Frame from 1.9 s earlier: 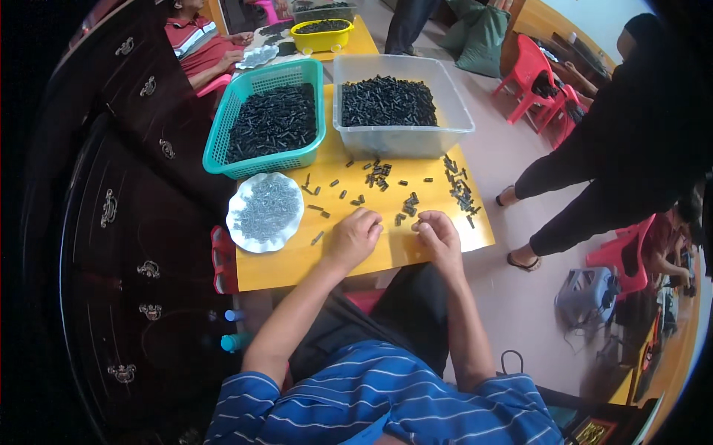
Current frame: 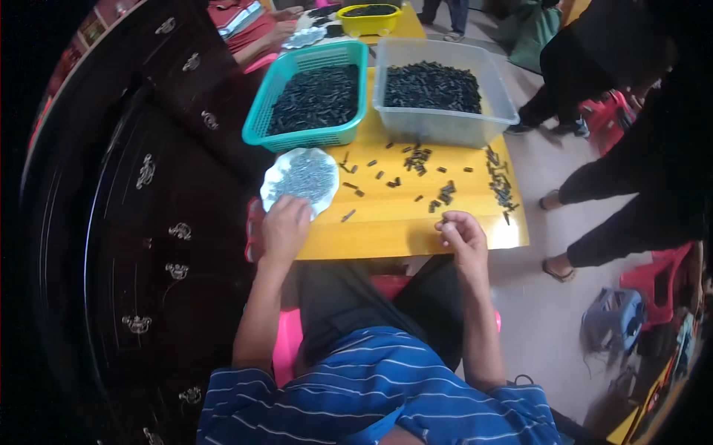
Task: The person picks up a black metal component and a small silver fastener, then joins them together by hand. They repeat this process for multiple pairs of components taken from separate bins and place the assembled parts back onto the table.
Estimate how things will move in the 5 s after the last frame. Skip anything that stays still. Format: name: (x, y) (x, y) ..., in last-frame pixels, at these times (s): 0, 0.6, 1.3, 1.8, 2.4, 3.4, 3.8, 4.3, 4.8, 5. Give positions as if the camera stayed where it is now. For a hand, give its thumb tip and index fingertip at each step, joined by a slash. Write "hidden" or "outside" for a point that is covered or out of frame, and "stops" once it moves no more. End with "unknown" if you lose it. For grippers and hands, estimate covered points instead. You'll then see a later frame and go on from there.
left hand: (307, 208)/(305, 202) (308, 221)/(303, 209) (309, 223)/(305, 210) (306, 222)/(304, 215) (301, 220)/(302, 219) (340, 240)/(344, 226) (371, 257)/(381, 242) (377, 259)/(380, 248) (376, 249)/(370, 250) (372, 249)/(368, 249)
right hand: (446, 223)/(445, 214) (439, 224)/(437, 215) (437, 224)/(435, 214) (434, 222)/(431, 215) (426, 220)/(427, 212) (394, 249)/(394, 256) (382, 259)/(383, 267) (388, 257)/(388, 266) (389, 253)/(388, 258) (387, 254)/(384, 257)

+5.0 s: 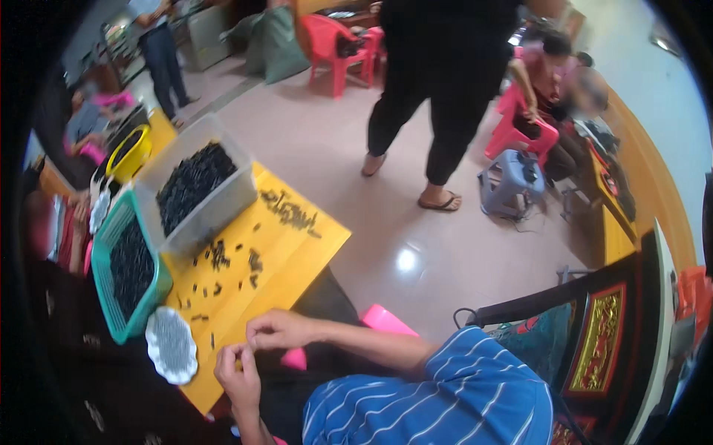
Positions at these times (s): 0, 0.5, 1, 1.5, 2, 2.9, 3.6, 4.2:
black cylindrical sleeve: hidden (255, 323) (257, 325) (262, 312) (261, 300) (261, 306) stops
small black pin: (239, 286) (239, 286) (239, 286) (239, 286) (244, 293) (253, 309) stops
left hand: (244, 345)/(243, 347) (242, 332)/(240, 331) (249, 331)/(246, 330) (244, 296)/(238, 290) (244, 281)/(241, 275) (249, 311)/(248, 303) (259, 315)/(240, 294) (255, 313)/(244, 297)
right hand: (254, 341)/(256, 343) (257, 320)/(253, 317) (259, 319)/(258, 319) (264, 308)/(261, 306) (264, 295)/(261, 295) (264, 301)/(264, 298) (263, 300)/(260, 300) (262, 301)/(259, 307)

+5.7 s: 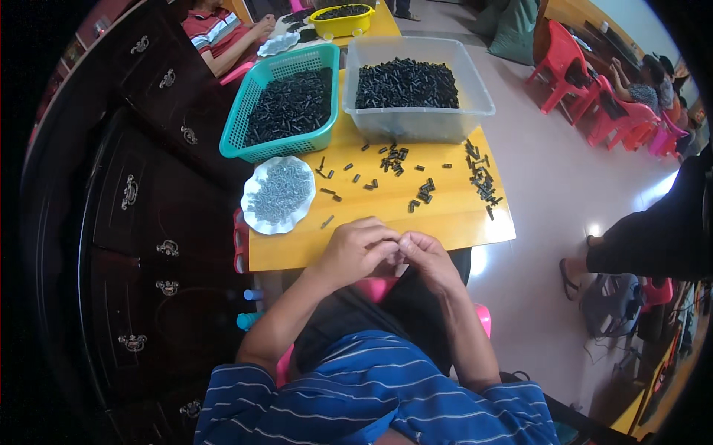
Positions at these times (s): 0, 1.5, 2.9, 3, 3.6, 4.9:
left hand: (394, 245)/(396, 233) (289, 228)/(287, 225) (352, 263)/(356, 245) (353, 264)/(357, 246) (349, 258)/(350, 248) (344, 251)/(342, 247)
right hand: (404, 235)/(394, 245) (408, 229)/(405, 230) (359, 249)/(353, 263) (358, 250)/(353, 265) (359, 249)/(358, 259) (402, 175)/(409, 171)

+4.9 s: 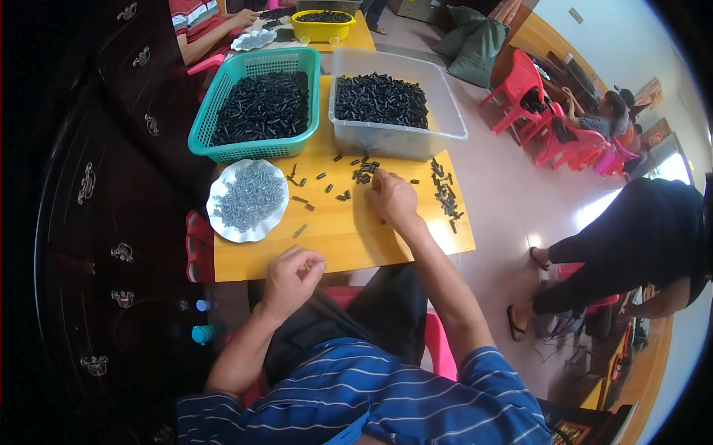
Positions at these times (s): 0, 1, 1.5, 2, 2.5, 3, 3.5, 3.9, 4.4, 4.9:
black cylindrical sleeve: hidden (362, 249) (381, 238) (381, 234) (377, 235) (375, 235) (373, 236) (372, 237) (374, 237) (370, 242)
small black pin: hidden hidden hidden hidden hidden hidden hidden hidden (359, 217) (365, 239)
left hand: (320, 261)/(318, 258) (353, 247)/(355, 241) (337, 239)/(337, 233) (267, 215)/(264, 209) (349, 191)/(350, 184) (364, 184)/(363, 180) (368, 189)/(368, 188) (370, 193)/(372, 186) (357, 211)/(359, 206) (360, 239)/(362, 230)
right hand: (371, 188)/(378, 184) (368, 244)/(364, 243) (391, 236)/(383, 233) (391, 233)/(382, 230) (388, 233)/(378, 231) (386, 233)/(377, 232) unknown

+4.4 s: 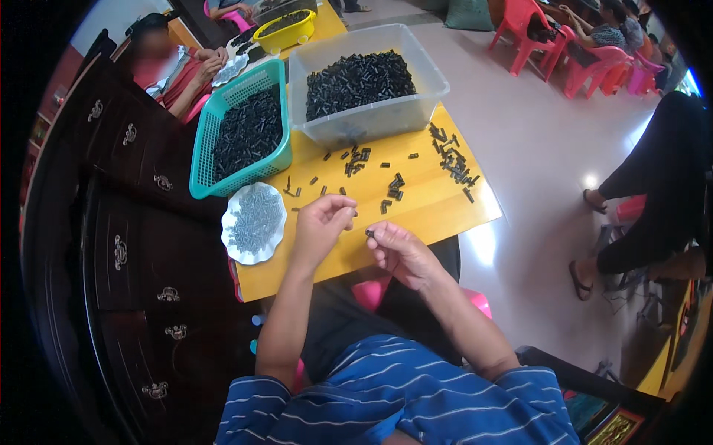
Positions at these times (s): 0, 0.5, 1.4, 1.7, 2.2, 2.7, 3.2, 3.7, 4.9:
small black pin: (354, 214) (361, 236) (360, 232) (363, 234) hidden hidden hidden hidden hidden
left hand: (350, 208)/(352, 202) (355, 237)/(355, 228) (358, 239)/(359, 222) (366, 245)/(367, 217) (366, 246)/(367, 226) (368, 248)/(368, 233) (360, 250)/(365, 231) (362, 250)/(366, 232) (352, 261)/(344, 262)
right hand: (379, 227)/(373, 229) (376, 231)/(372, 233) (369, 240)/(363, 239) (372, 235)/(365, 236) (374, 232)/(364, 237) (374, 236)/(364, 243) (361, 242)/(356, 247) (361, 246)/(356, 251) (352, 273)/(351, 270)

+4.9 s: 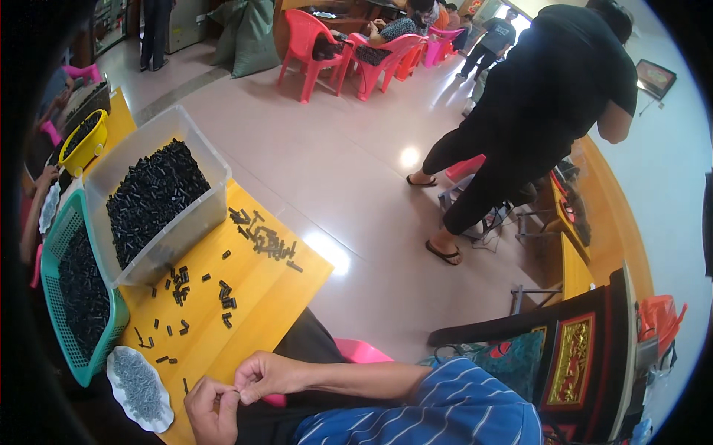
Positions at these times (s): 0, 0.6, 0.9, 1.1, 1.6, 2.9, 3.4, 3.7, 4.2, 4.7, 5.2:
left hand: (235, 393)/(230, 397) (241, 387)/(227, 367) (241, 385)/(232, 372) (242, 387)/(232, 373) (244, 388)/(232, 375) (242, 386)/(228, 371) (241, 388)/(232, 379) (239, 385)/(231, 375) (237, 396)/(226, 384) (140, 360)/(135, 351) (179, 341)/(170, 327)
right hand: (244, 398)/(240, 394) (236, 376)/(235, 383) (239, 378)/(233, 381) (237, 375)/(235, 382) (239, 377)/(234, 384) (236, 370)/(230, 374) (235, 372)/(230, 375) (236, 369)/(230, 374) (235, 378)/(228, 385) (243, 381)/(237, 384) (237, 380)/(233, 383)

